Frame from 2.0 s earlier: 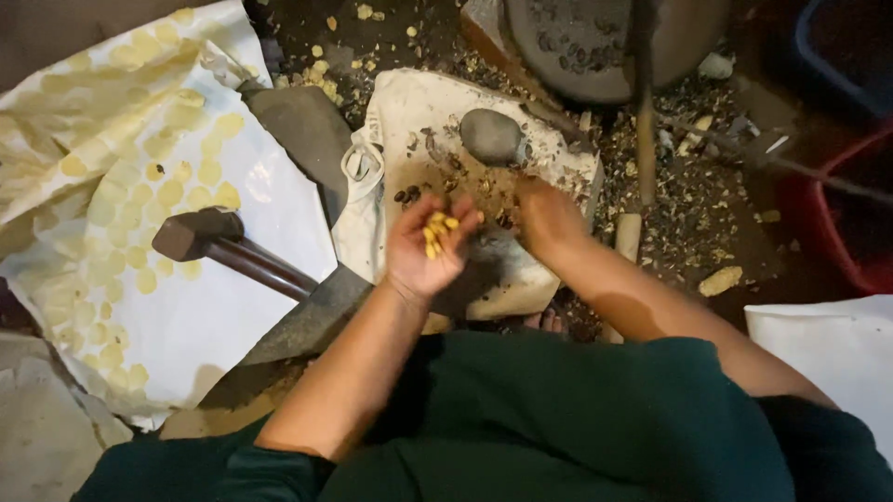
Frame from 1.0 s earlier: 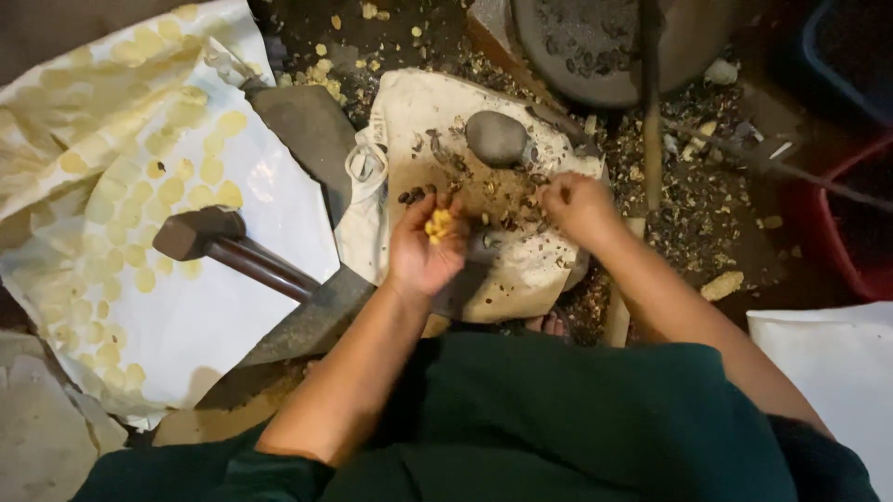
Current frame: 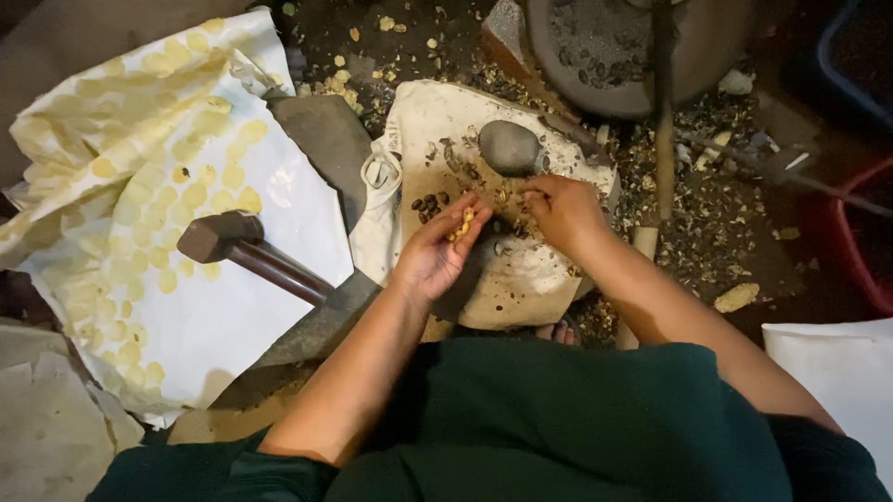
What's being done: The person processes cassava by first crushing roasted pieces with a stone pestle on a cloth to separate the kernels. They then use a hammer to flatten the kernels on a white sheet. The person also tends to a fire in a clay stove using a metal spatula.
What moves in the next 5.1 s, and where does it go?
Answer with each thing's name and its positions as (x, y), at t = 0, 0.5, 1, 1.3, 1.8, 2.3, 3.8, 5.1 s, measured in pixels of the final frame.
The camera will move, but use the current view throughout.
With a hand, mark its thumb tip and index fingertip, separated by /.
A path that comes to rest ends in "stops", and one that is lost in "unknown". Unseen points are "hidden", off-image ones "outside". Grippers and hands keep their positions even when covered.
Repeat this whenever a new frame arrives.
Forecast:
hammer with dark handle: (244, 251) (244, 251) (244, 251) (244, 251) (244, 251) (244, 251) (263, 160) (237, 182)
handful of yellow kernels: (462, 223) (471, 231) (527, 236) (535, 231) (463, 209) (133, 266) hidden (183, 267)
left hand: (457, 216)/(470, 197) (467, 205)/(473, 198) (534, 205)/(525, 177) (483, 187)/(481, 175) (464, 174)/(479, 189) (137, 239)/(142, 236) (205, 254)/(191, 242) (191, 312)/(150, 297)
right hand: (530, 204)/(523, 196) (505, 227)/(497, 213) (529, 199)/(522, 218) (533, 215)/(528, 214) (531, 215)/(531, 214) (357, 270)/(359, 249) (274, 182)/(301, 150) (251, 203)/(275, 181)

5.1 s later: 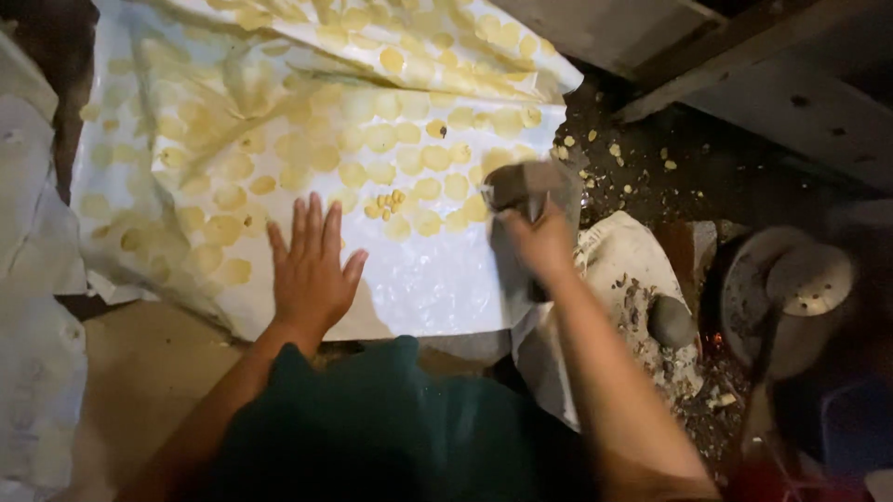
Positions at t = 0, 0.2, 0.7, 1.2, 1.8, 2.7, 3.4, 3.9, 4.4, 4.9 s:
hammer with dark handle: (530, 202) (585, 160) (547, 198) (727, 236) (535, 241) (610, 266) (511, 253) (576, 266) (522, 239) (598, 250)
left hand: (366, 257)/(336, 210) (374, 249)/(348, 206) (362, 251)/(367, 243) (493, 235)/(501, 209) (408, 213)/(405, 201) (495, 246)/(493, 237) (418, 223)/(426, 222) (456, 252)/(467, 224) (380, 253)/(383, 243) (433, 254)/(442, 225)
right hand: (505, 216)/(526, 212) (553, 181)/(576, 188) (521, 210)/(544, 219) (555, 243)/(577, 251) (514, 243)/(540, 248) (563, 285)/(568, 276) (499, 266)/(523, 267) (518, 285)/(527, 298) (500, 266)/(527, 267) (542, 275)/(552, 285)

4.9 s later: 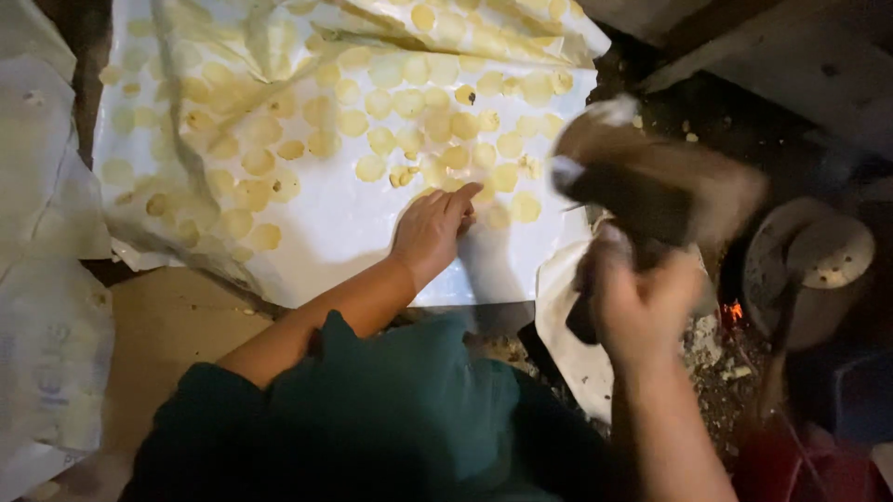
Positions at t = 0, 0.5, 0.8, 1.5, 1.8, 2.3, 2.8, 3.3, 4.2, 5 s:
hammer with dark handle: (645, 202) (491, 235) (501, 217) (472, 233) (473, 235) (604, 264) (474, 221) (491, 222) (470, 214) (438, 238)
left hand: (463, 216)/(474, 186) (412, 189)/(411, 175) (418, 187)/(413, 182) (404, 194)/(399, 178) (404, 193)/(401, 185) (435, 226)/(434, 213) (384, 219)/(389, 210) (402, 229)/(400, 197) (355, 215)/(366, 192) (380, 172)/(381, 163)
right hand: (582, 230)/(591, 242) (482, 259)/(511, 255) (485, 247)/(510, 236) (462, 263)/(493, 258) (465, 257)/(490, 254) (501, 262)/(511, 256) (465, 252)/(493, 240) (479, 257)/(496, 245) (447, 248)/(476, 249) (437, 268)/(461, 255)

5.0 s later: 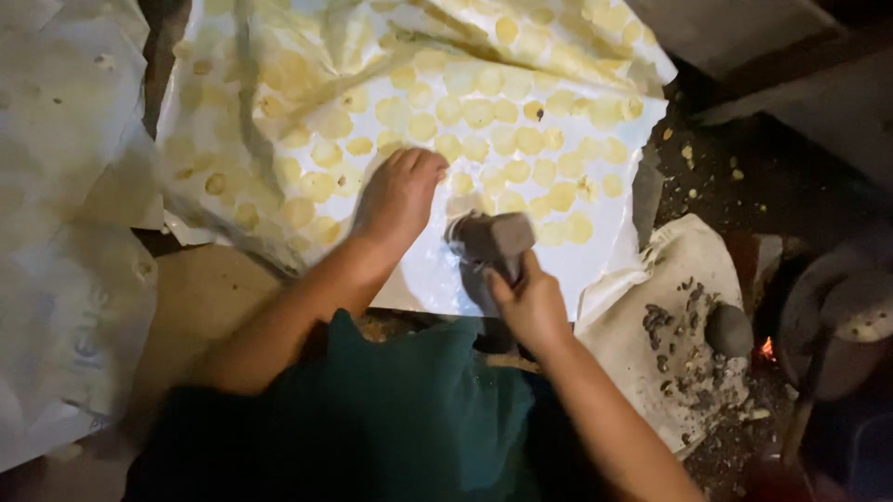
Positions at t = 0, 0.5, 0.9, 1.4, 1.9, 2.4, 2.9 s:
hammer with dark handle: (494, 251) (528, 230) (479, 202) (461, 206) (523, 220) (531, 240) (531, 240)
left hand: (444, 178)/(447, 171) (434, 205)/(435, 198) (405, 194)/(409, 189) (415, 196)/(396, 148) (398, 174)/(381, 119) (380, 195)/(371, 155) (437, 249)/(475, 264)
right hand: (489, 280)/(513, 270) (501, 271)/(521, 268) (473, 234)/(502, 228) (459, 240)/(486, 227) (508, 246)/(535, 242) (736, 350)/(741, 368) (829, 438)/(839, 427)

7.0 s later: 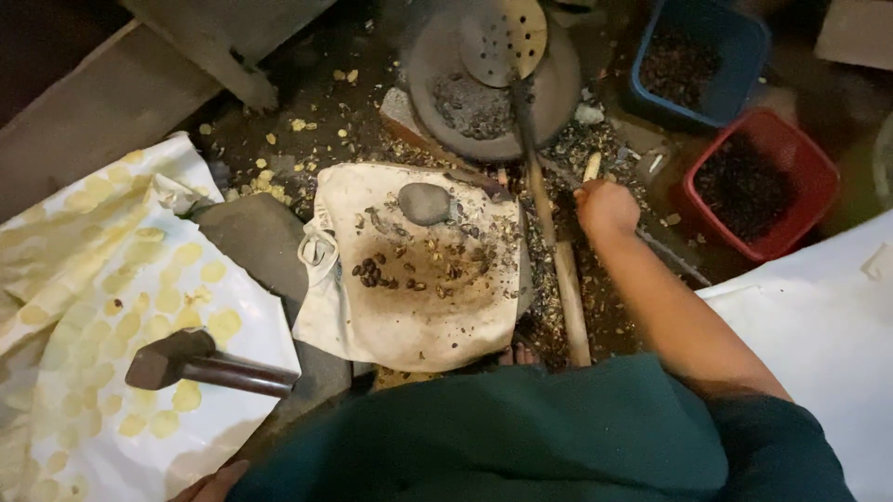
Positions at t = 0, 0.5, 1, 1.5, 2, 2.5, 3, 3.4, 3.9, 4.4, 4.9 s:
round grey stone pestle: (424, 204) (424, 204) (424, 204) (421, 203) (451, 236) (430, 239) (421, 238) (423, 235) (431, 250) (423, 243) (412, 234)
pile of dark roasted nuts: (371, 271) (371, 271) (380, 272) (396, 267) hidden hidden hidden (401, 262) stops
left hand: (240, 458)/(229, 460) outside/(281, 457) (386, 318)/(366, 255) (418, 283)/(413, 275) (417, 269)/(405, 248) (409, 262)/(406, 250) (420, 260)/(409, 252) (397, 266)/(392, 256) (419, 260)/(411, 255) (394, 268)/(391, 259) (415, 260)/(405, 247)
right hand: (580, 191)/(589, 203) (631, 186)/(634, 180) (432, 278)/(422, 265) (417, 223)/(409, 192) (451, 254)/(451, 220) (426, 254)/(431, 222) (422, 256)/(418, 224) (421, 250)/(423, 222) (434, 267)/(428, 235) (424, 259)/(426, 230) (412, 252)/(409, 214)

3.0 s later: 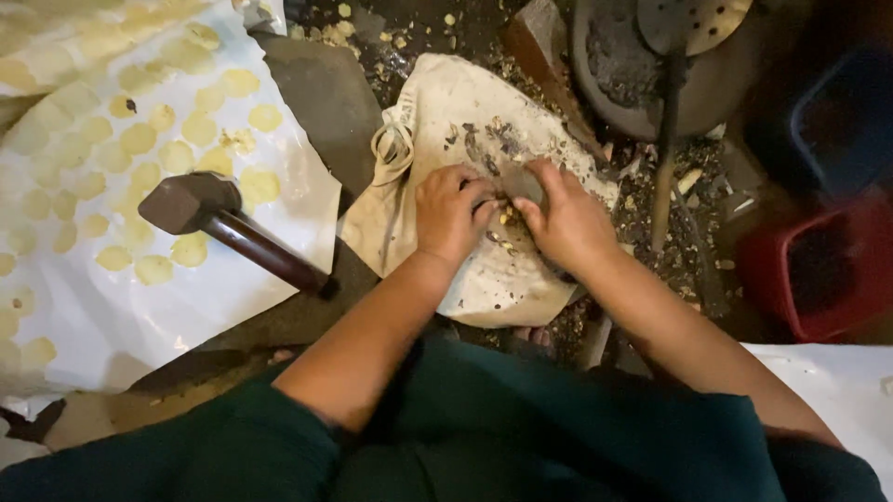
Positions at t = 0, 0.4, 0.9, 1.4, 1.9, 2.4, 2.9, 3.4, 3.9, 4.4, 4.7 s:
round grey stone pestle: (523, 185) (519, 183) (525, 204) (516, 191) (522, 178) (515, 189) (489, 193) (512, 199) (501, 187) (515, 188) (519, 179)
left hand: (495, 206)/(490, 193) (469, 203)/(468, 189) (493, 206)/(487, 197) (465, 203)/(466, 192) (489, 203)/(486, 185) (466, 194)/(467, 186) (457, 202)/(462, 185) (466, 192)/(466, 185) (465, 207)/(465, 190) (482, 196)/(477, 190) (454, 215)/(455, 198)
right hand: (517, 207)/(526, 169) (512, 198)/(524, 168) (522, 223)/(527, 185) (511, 209)/(523, 178) (514, 199)/(527, 155) (502, 211)/(517, 182) (491, 222)/(495, 193) (508, 228)/(507, 192) (498, 209)/(504, 172) (510, 214)/(521, 182) (508, 206)/(518, 170)

